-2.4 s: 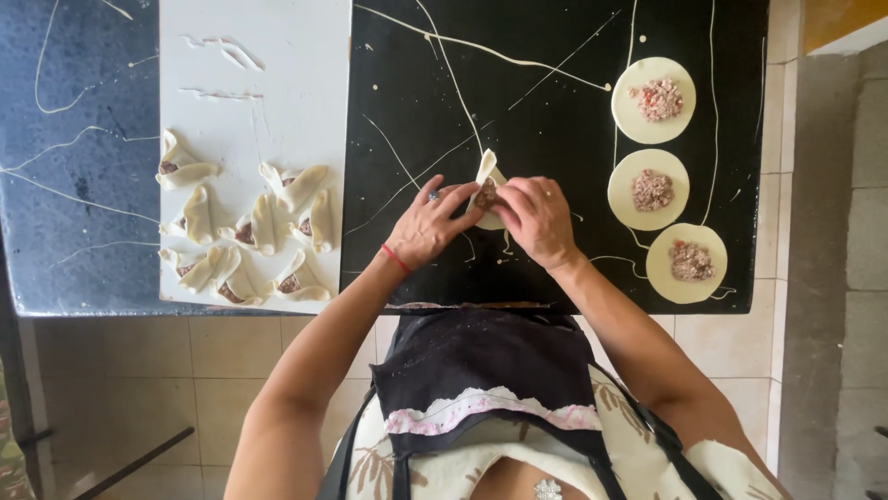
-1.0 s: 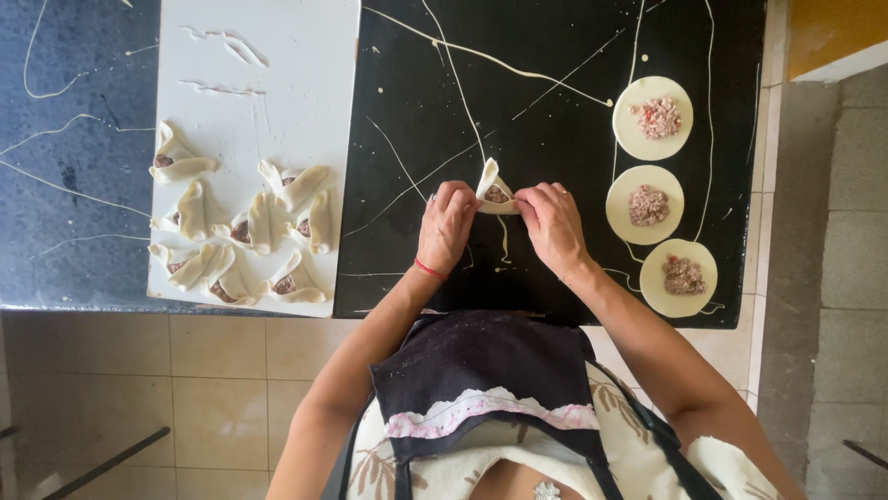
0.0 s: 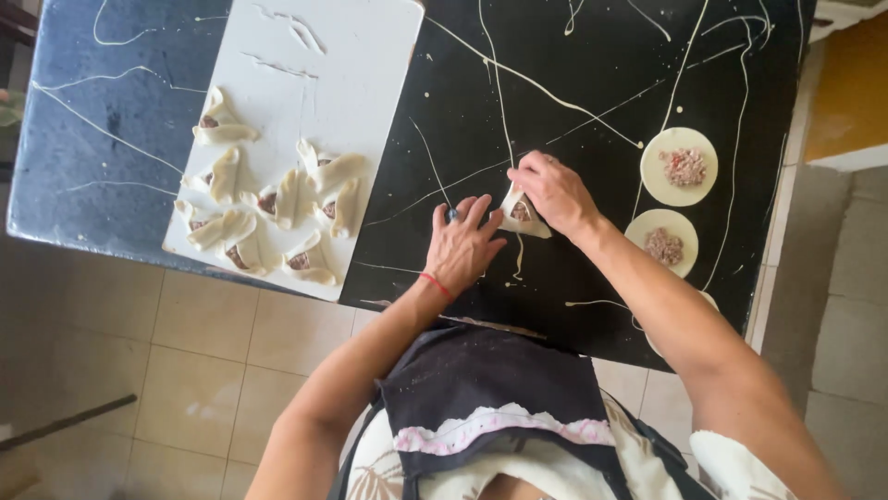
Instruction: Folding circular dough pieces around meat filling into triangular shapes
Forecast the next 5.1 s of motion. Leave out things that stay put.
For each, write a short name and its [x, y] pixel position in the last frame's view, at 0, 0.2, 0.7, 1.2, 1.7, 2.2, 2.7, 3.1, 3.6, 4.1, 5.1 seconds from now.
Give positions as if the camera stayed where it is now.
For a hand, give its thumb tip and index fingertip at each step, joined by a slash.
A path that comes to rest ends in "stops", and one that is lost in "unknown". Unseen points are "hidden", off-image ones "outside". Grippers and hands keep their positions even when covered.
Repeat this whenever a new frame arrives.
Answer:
dough round with meat filling: [520, 211] [521, 216] [525, 222] [326, 159] [273, 142] [271, 144] [283, 149] stops
dough round with meat filling: [679, 167] [679, 167] [679, 167] [679, 167] [679, 167] [679, 167] [679, 167] [679, 167] [677, 168] [683, 165] [522, 220]
left hand: [505, 244]/[501, 214] [503, 201]/[502, 187] [523, 204]/[519, 207] [290, 157]/[284, 131] [231, 136]/[230, 128] [232, 160]/[239, 143] [219, 155]/[228, 144] [468, 139]/[482, 114] [650, 128]/[655, 123] [649, 152]/[654, 140] [512, 206]/[508, 209]
right hand: [516, 185]/[515, 183] [516, 185]/[523, 180] [521, 249]/[539, 220] [339, 156]/[330, 134] [281, 131]/[271, 118] [287, 123]/[286, 128] [291, 135]/[280, 125] [744, 156]/[748, 140] [716, 163]/[720, 157] [720, 183]/[714, 166] [553, 224]/[545, 203]

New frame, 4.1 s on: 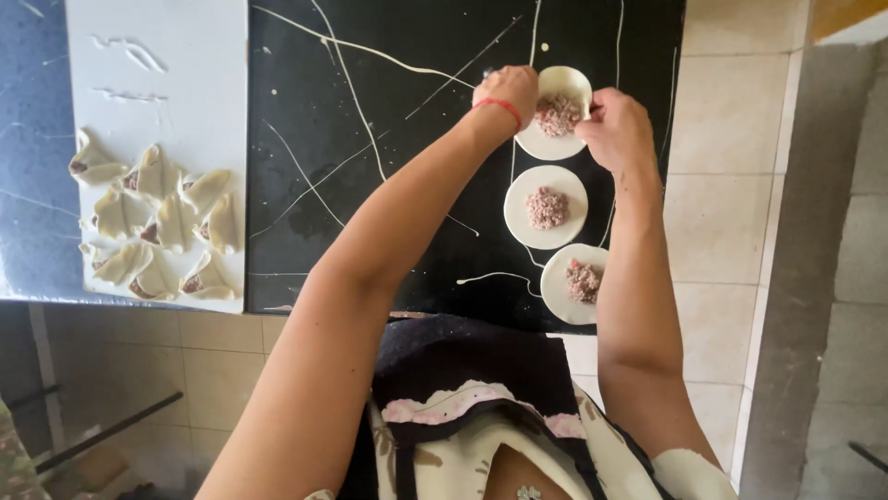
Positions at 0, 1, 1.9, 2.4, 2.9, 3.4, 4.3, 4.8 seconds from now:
dough round with meat filling: [555, 114] [387, 209] [379, 207] [374, 211] [371, 211] [371, 209] [379, 204] [388, 203]
left hand: [521, 105]/[529, 88] [373, 197]/[376, 199] [375, 205]/[385, 177] [353, 253]/[363, 227] [351, 233]/[363, 222] [353, 228]/[356, 218] [370, 254]/[350, 216] [366, 230]/[360, 210]
right hand: [584, 131]/[582, 110] [409, 211]/[402, 188] [383, 222]/[377, 210] [383, 217]/[389, 212] [370, 252]/[370, 230] [395, 232]/[390, 227] [392, 176]/[370, 173] [383, 172]/[381, 172]

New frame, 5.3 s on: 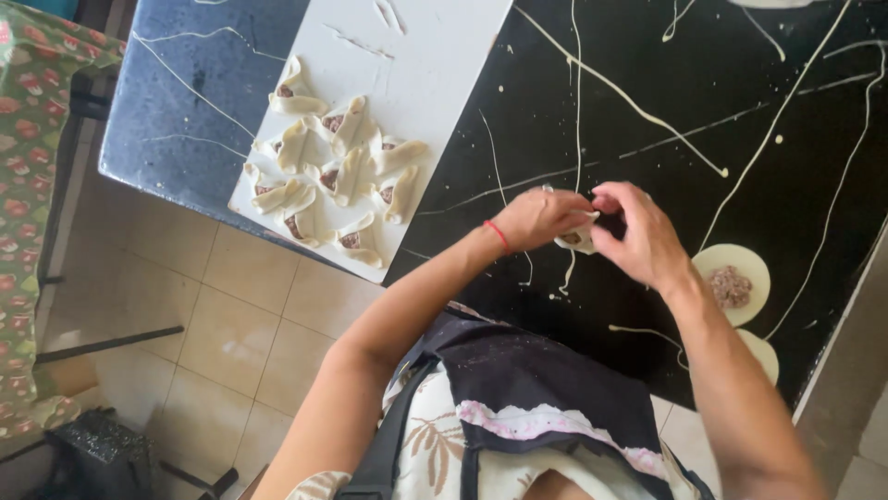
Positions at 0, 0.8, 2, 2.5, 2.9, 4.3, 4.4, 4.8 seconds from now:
dough round with meat filling: [580, 233] [423, 111] stops
dough round with meat filling: [730, 285] [730, 285] [718, 290] [729, 294] [744, 286] [662, 273] stops
left hand: [590, 220]/[591, 206] [430, 90]/[427, 82] [716, 260]/[750, 256] [725, 251]/[720, 250] [728, 249]/[731, 247] [649, 265]/[671, 245] [648, 263]/[670, 242] [657, 251]/[669, 240]
right hand: [587, 232]/[595, 194] [440, 130]/[439, 104] [744, 290]/[751, 284] [753, 318]/[753, 312] [785, 295]/[782, 281] [672, 276]/[663, 260] [675, 281]/[666, 265] [638, 283]/[666, 274]

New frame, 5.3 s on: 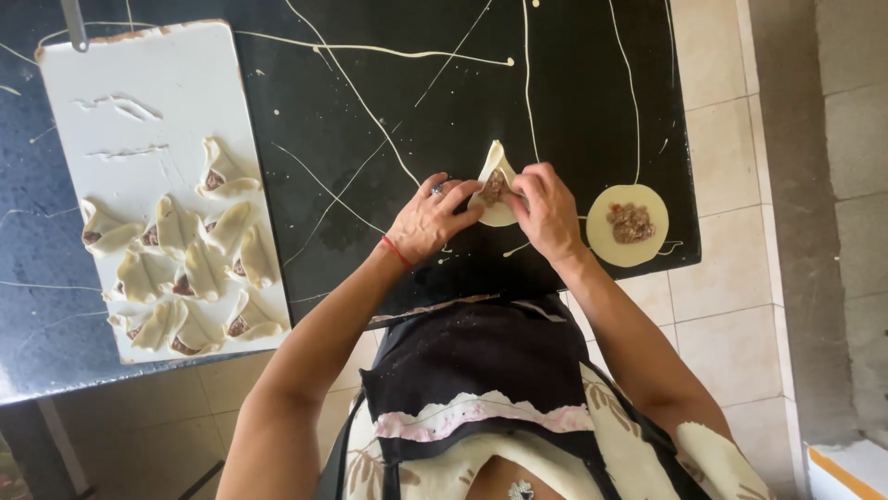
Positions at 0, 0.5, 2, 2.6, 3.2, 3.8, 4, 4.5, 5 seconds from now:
dough round with meat filling: [495, 187] [496, 182] [499, 177] [506, 191] [459, 185] [201, 113] [199, 112] [213, 113] [213, 113]
left hand: [470, 211]/[483, 209] [483, 217]/[484, 200] [482, 209]/[476, 181] [509, 183]/[499, 158] [439, 161]/[442, 179] [173, 123]/[186, 109] [169, 125]/[189, 113] [169, 125]/[162, 99] [267, 176]/[206, 151]
right hand: [503, 195]/[516, 189] [499, 215]/[500, 211] [485, 146]/[500, 127] [497, 157]/[498, 157] [486, 201]/[473, 161] [186, 84]/[169, 65] [180, 83]/[167, 65] [208, 70]/[179, 48] [621, 213]/[624, 199]

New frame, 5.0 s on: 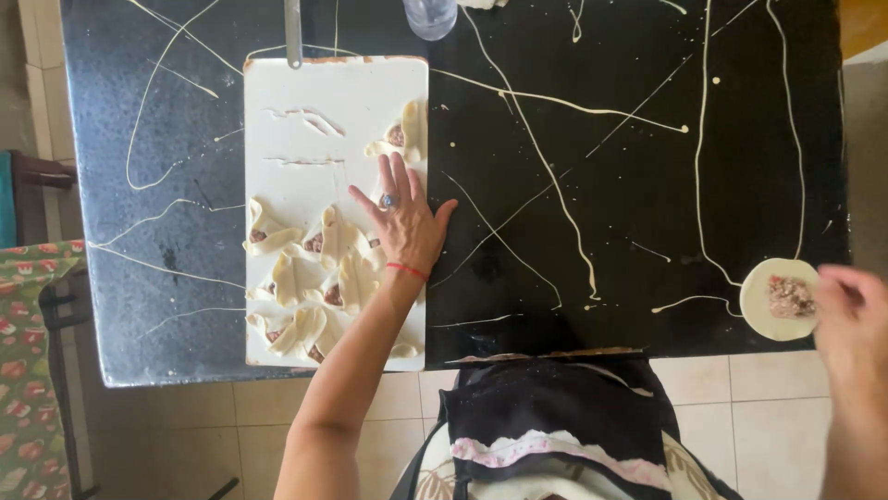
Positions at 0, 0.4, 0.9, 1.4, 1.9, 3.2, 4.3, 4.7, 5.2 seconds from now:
dough round with meat filling: [781, 299] [781, 299] [781, 299] [781, 299] [776, 301] [712, 269] [656, 267] [658, 266] [648, 266]
left hand: [456, 200]/[409, 169] [469, 194]/[439, 161] [469, 193]/[441, 163] [657, 384]/[653, 371] [769, 269]/[792, 254] [719, 250]/[715, 241] [643, 260]/[655, 232] [645, 252]/[652, 227] [626, 290]/[639, 286]
right hand: [824, 282]/[825, 269] [864, 261]/[858, 253] outside/[883, 267] [839, 296]/[842, 278] [813, 298]/[815, 293] [737, 273]/[724, 247] [682, 268]/[662, 256] [690, 280]/[683, 262] [650, 278]/[661, 279]

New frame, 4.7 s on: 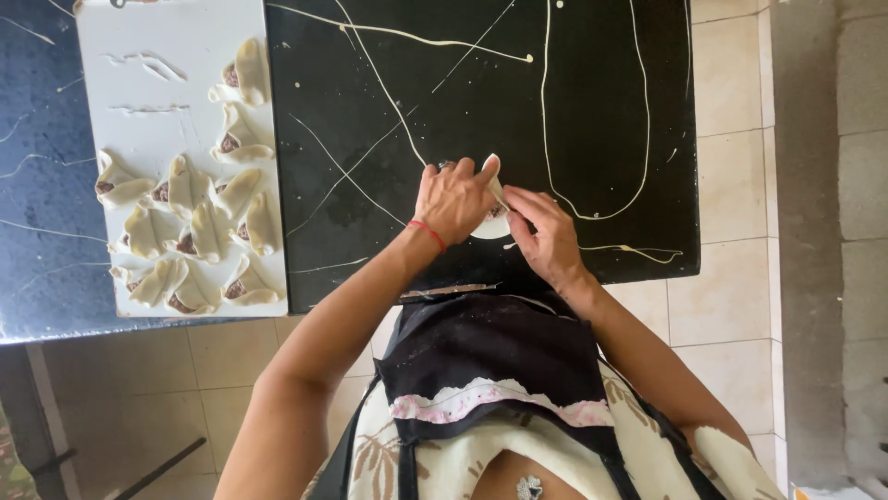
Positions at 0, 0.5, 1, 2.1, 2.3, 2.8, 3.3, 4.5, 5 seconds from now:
dough round with meat filling: [494, 203] [487, 204] [486, 199] [491, 194] [492, 193] [489, 193] [490, 207] [164, 134] [145, 121]
left hand: [485, 189]/[497, 165] [461, 227]/[475, 223] [461, 218]/[469, 207] [469, 205]/[472, 200] [475, 218]/[471, 197] [479, 223]/[465, 192] [499, 189]/[495, 181] [141, 119]/[150, 110] [76, 107]/[70, 91]
right hand: [510, 213]/[501, 195] [490, 216]/[496, 215] [476, 248]/[500, 227] [505, 215]/[535, 210] [512, 212]/[536, 206] [486, 160]/[478, 145] [495, 186]/[486, 176] [161, 112]/[156, 107] outside

